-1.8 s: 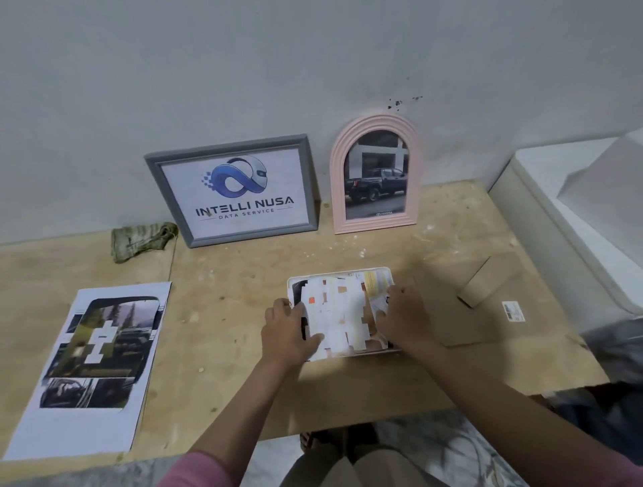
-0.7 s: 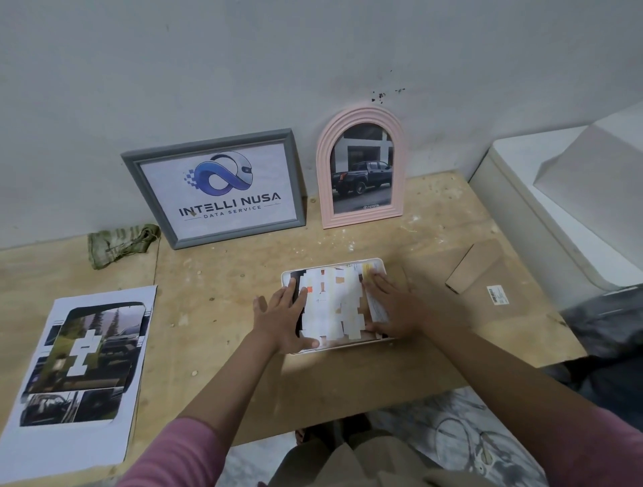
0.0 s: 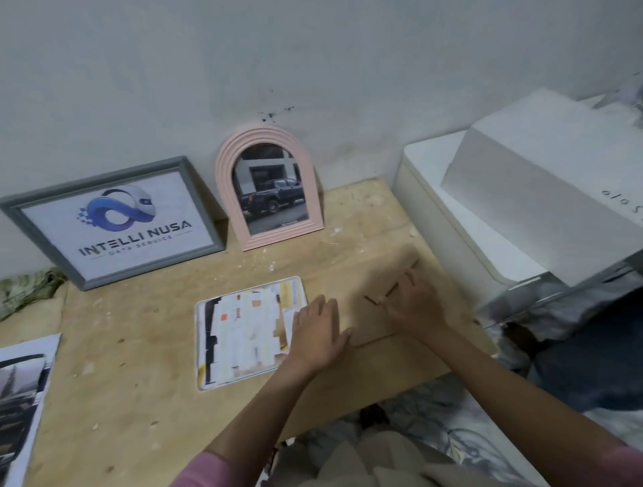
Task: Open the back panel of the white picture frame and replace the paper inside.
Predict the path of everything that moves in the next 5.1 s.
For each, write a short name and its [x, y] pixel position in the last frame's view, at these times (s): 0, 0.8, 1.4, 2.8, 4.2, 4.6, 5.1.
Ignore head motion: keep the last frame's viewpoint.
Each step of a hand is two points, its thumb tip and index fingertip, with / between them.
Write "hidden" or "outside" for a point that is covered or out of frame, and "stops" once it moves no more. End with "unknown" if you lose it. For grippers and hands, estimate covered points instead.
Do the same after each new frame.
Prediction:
white picture frame: [251, 332] [251, 332] [251, 332] [251, 332] [251, 332] [270, 333] [272, 324]
brown cardboard back panel with stand: [370, 301] [388, 293] [314, 305] [257, 328] [269, 330] [270, 331] [272, 323]
left hand: [352, 325]/[333, 300] [363, 297]/[341, 298] [273, 310]/[262, 310] [224, 360]/[206, 359] [239, 386]/[212, 352] [216, 312]/[206, 329] [219, 292]/[212, 310]
right hand: [377, 299]/[398, 278] [416, 279]/[423, 276] [348, 297]/[356, 293] [310, 334]/[316, 320] [303, 367]/[310, 301] [314, 300]/[325, 302] [305, 275]/[315, 282]

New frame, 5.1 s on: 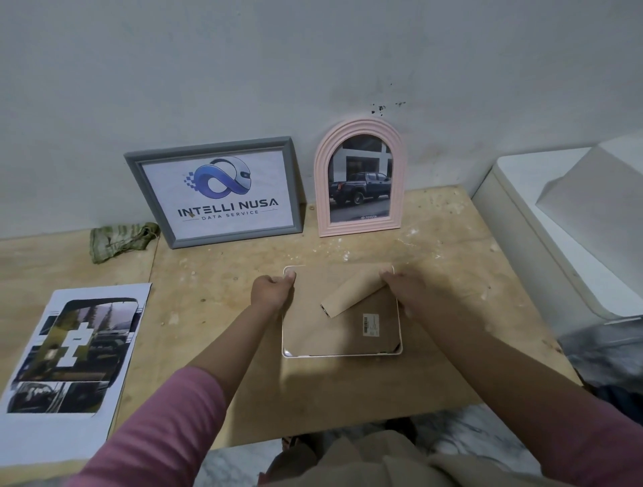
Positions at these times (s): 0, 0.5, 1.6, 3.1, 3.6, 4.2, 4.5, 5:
white picture frame: [341, 311] [342, 306] [338, 308] [337, 282] [336, 281] [341, 286] [341, 289] [338, 292]
brown cardboard back panel with stand: [341, 310] [341, 306] [336, 306] [336, 278] [335, 276] [340, 281] [341, 284] [338, 289]
left hand: [293, 271]/[286, 287] [291, 272]/[282, 282] [287, 273]/[275, 284] [291, 300]/[285, 279] [293, 316]/[289, 291] [294, 290]/[291, 301] [289, 266]/[284, 293] [286, 272]/[281, 289]
right hand: [378, 270]/[383, 278] [383, 247]/[379, 268] [387, 268]/[378, 273] [378, 290]/[378, 278] [378, 302]/[375, 282] [381, 251]/[379, 259] [381, 252]/[379, 256] [377, 253]/[374, 252]

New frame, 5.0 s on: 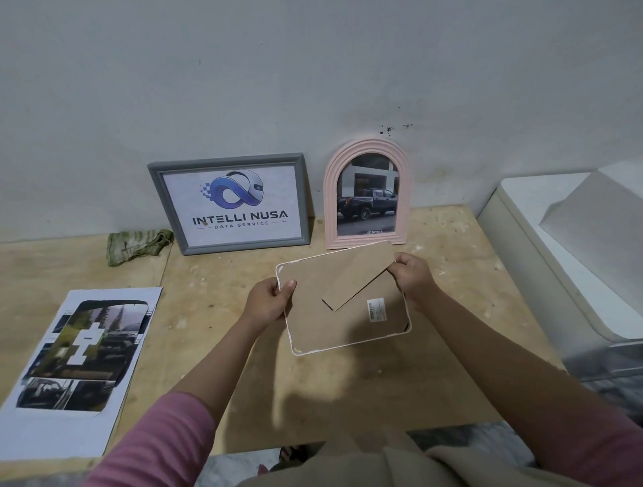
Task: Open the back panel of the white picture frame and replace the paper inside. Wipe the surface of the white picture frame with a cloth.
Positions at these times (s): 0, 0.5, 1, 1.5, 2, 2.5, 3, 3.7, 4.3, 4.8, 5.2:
white picture frame: [343, 300] [339, 302] [343, 312] [341, 337] [337, 346] [338, 345] [349, 310] [339, 253] [291, 256] [235, 266] [119, 271]
brown cardboard back panel with stand: [343, 299] [339, 302] [343, 312] [341, 337] [337, 346] [338, 345] [346, 304] hidden hidden hidden hidden
printed car photo paper: hidden hidden hidden hidden hidden hidden hidden [339, 253] [291, 256] [235, 266] [119, 271]
left hand: [293, 281]/[288, 297] [320, 265]/[309, 260] [329, 266]/[323, 267] [321, 310]/[312, 291] [298, 347]/[288, 325] [291, 352]/[289, 352] [311, 299]/[300, 300] [291, 238]/[301, 250] [243, 268]/[248, 275] [185, 280]/[200, 291] [55, 287]/[89, 285]
right hand: [382, 265]/[379, 264] [384, 278]/[371, 267] [372, 276]/[379, 267] [366, 298]/[372, 289] [374, 356]/[374, 329] [373, 359]/[383, 351] [338, 352]/[349, 316] [387, 225]/[369, 243] [332, 222]/[320, 239] [267, 221]/[254, 238] [182, 228]/[170, 245]

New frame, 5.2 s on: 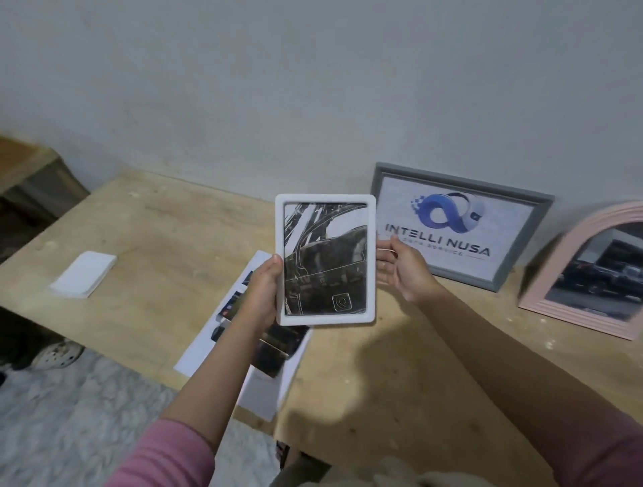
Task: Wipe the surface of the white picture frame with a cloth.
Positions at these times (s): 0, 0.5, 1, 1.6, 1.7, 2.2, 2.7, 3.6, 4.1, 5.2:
white picture frame: [325, 259] [235, 238] [232, 242] [270, 248] [287, 250] [386, 278] [417, 267] [466, 306] [421, 261] [472, 318]
printed car photo paper: [325, 259] [235, 238] [232, 242] [270, 248] [287, 250] [386, 278] [417, 267] [466, 306] [421, 261] [468, 323]
green striped cloth: [319, 228] [312, 223] [310, 227] [309, 205] [321, 207] [414, 247] [461, 337] [497, 250] [468, 309] [467, 265]
left hand: [277, 256]/[297, 262] [195, 236]/[213, 242] [191, 239]/[211, 246] [233, 235]/[247, 246] [251, 232]/[260, 248] [338, 255]/[340, 280] [366, 256]/[379, 276] [407, 276]/[416, 305] [371, 250]/[390, 272] [414, 287]/[421, 317]
right hand: [389, 236]/[368, 247] [311, 250]/[309, 220] [326, 229]/[322, 219] [330, 215]/[312, 186] [348, 225]/[324, 191] [448, 264]/[420, 229] [507, 346]/[459, 320] [542, 285]/[511, 233] [506, 321]/[472, 294] [513, 300]/[475, 251]

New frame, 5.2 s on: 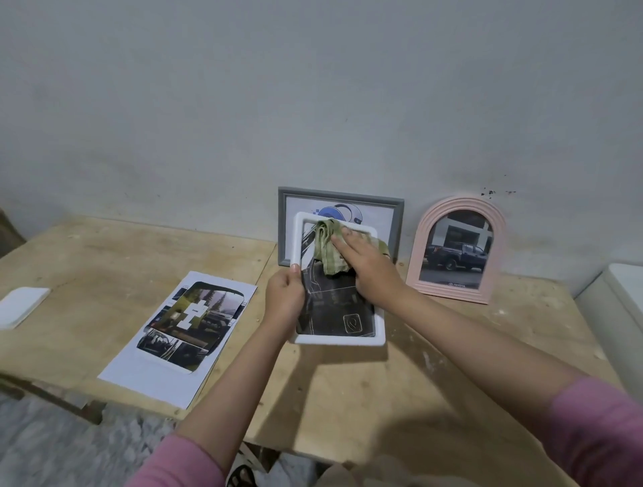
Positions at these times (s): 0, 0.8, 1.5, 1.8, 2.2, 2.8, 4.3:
white picture frame: [338, 281] [308, 259] [330, 283] [322, 280] [310, 262] [338, 283] [337, 282]
printed car photo paper: [336, 285] [308, 259] [328, 287] [322, 280] [310, 262] [336, 286] [335, 284]
green striped cloth: [337, 246] [329, 322] [327, 250] [318, 276] [325, 328] [327, 222] [328, 221]
left hand: [294, 263]/[300, 284] [262, 251]/[269, 272] [284, 265]/[295, 285] [277, 265]/[286, 284] [265, 249]/[278, 266] [297, 256]/[302, 278] [298, 257]/[300, 281]
right hand: [370, 267]/[338, 234] [359, 317]/[334, 321] [363, 269]/[327, 237] [354, 286]/[316, 268] [349, 323]/[322, 327] [353, 245]/[329, 228] [358, 249]/[330, 223]

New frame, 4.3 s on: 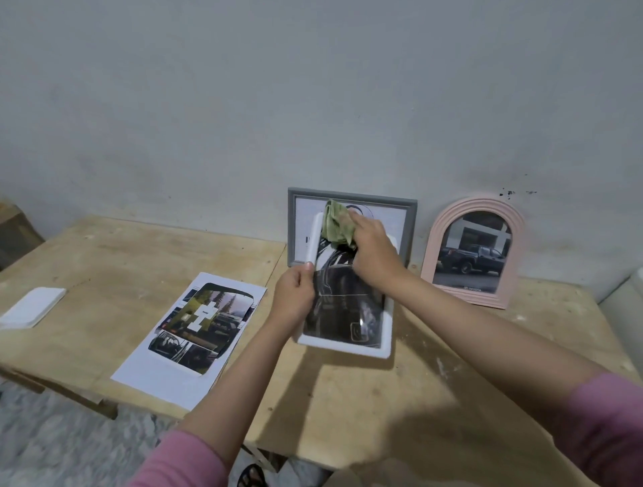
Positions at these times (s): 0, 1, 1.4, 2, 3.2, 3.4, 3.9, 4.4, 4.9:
white picture frame: [348, 287] [333, 272] [325, 267] [359, 305] [305, 263] [299, 264] [303, 292] [329, 310] [291, 285]
printed car photo paper: [346, 289] [333, 262] [323, 257] [358, 307] [305, 263] [299, 264] [303, 292] [325, 321] [289, 275]
green striped cloth: [339, 224] [315, 297] [335, 306] [338, 222] [315, 336] [332, 332] [338, 249] [293, 251] [271, 316]
left hand: [308, 261]/[309, 286] [286, 252]/[290, 277] [278, 249]/[280, 277] [324, 269]/[321, 296] [257, 266]/[280, 264] [252, 264]/[275, 262] [261, 266]/[275, 280] [283, 263]/[296, 284] [241, 277]/[264, 280]
right hand: [369, 253]/[340, 225] [335, 303]/[307, 288] [355, 293]/[336, 304] [365, 253]/[344, 238] [331, 334]/[317, 343] [350, 325]/[334, 337] [372, 251]/[342, 234] [315, 281]/[281, 258] [298, 316]/[263, 317]

